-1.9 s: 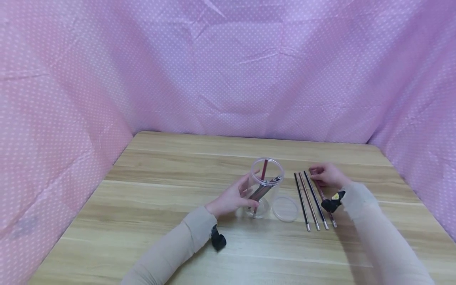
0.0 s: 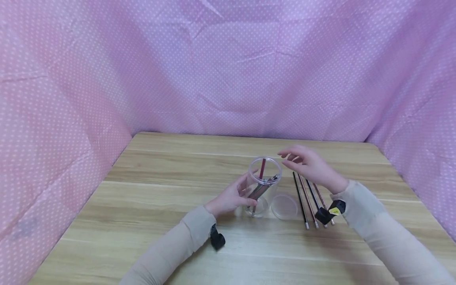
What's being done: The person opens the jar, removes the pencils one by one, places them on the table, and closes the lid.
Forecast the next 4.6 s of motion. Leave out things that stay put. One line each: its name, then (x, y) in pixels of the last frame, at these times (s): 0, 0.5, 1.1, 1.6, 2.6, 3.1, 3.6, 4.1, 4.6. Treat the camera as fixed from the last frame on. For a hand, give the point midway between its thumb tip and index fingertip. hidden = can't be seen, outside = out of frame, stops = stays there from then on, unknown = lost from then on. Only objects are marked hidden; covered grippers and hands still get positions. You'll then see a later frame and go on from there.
right hand: (281, 159) (273, 158) (267, 164) (263, 165) (260, 167) (259, 177) (262, 173) (255, 169) (255, 171)

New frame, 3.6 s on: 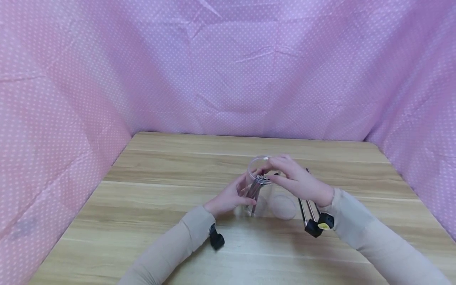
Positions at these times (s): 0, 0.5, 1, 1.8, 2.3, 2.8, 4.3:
red striped pencil: (258, 188) (255, 187) (255, 185) (259, 179) (267, 162) (276, 152) (301, 154)
right hand: (262, 174) (256, 170) (255, 172) (256, 164) (269, 138) (286, 122) (313, 127)

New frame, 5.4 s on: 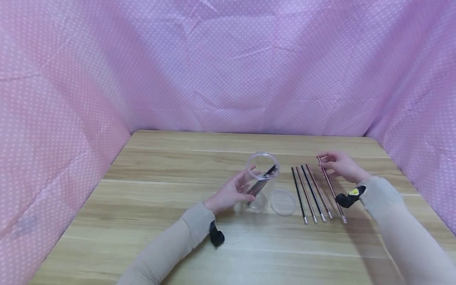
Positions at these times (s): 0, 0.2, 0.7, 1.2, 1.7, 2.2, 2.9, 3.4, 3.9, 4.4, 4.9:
red striped pencil: (331, 188) (336, 192) (333, 193) (329, 193) (328, 193) (329, 195) stops
right hand: (320, 161) (320, 165) (318, 167) (313, 167) (312, 169) (312, 168) (313, 158) (295, 159) (287, 155) (286, 159) (282, 169)

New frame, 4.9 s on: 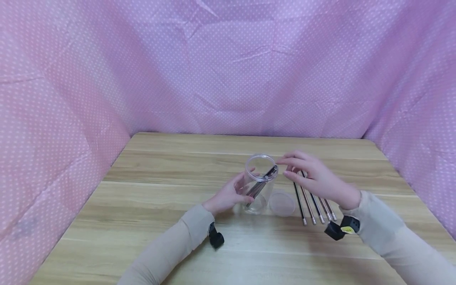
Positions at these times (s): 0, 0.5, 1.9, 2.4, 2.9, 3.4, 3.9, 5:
dark blue striped pencil: (261, 184) (262, 185) (254, 181) (249, 181) (250, 182) (251, 182) (251, 180) (259, 164)
right hand: (280, 169) (279, 173) (263, 165) (256, 161) (254, 162) (254, 165) (256, 165) (268, 141)

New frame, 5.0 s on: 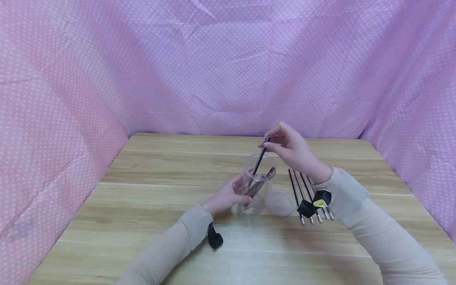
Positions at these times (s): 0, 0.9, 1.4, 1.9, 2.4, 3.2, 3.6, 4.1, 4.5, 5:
dark blue striped pencil: (257, 165) (272, 148) (273, 149) (271, 148) (276, 143) (316, 162) (327, 177) (331, 184) (330, 186) (328, 189)
right hand: (266, 142) (283, 115) (284, 115) (275, 122) (284, 115) (313, 134) (319, 152) (322, 163) (320, 167) (315, 170)

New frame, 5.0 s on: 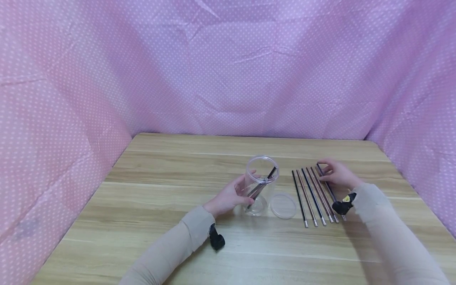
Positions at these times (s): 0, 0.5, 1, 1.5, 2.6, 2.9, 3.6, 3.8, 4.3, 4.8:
dark blue striped pencil: (331, 192) (330, 193) (330, 194) (328, 193) (333, 205) stops
right hand: (319, 172) (319, 175) (319, 175) (319, 174) (289, 166) (281, 165) (283, 171) (278, 173) stops

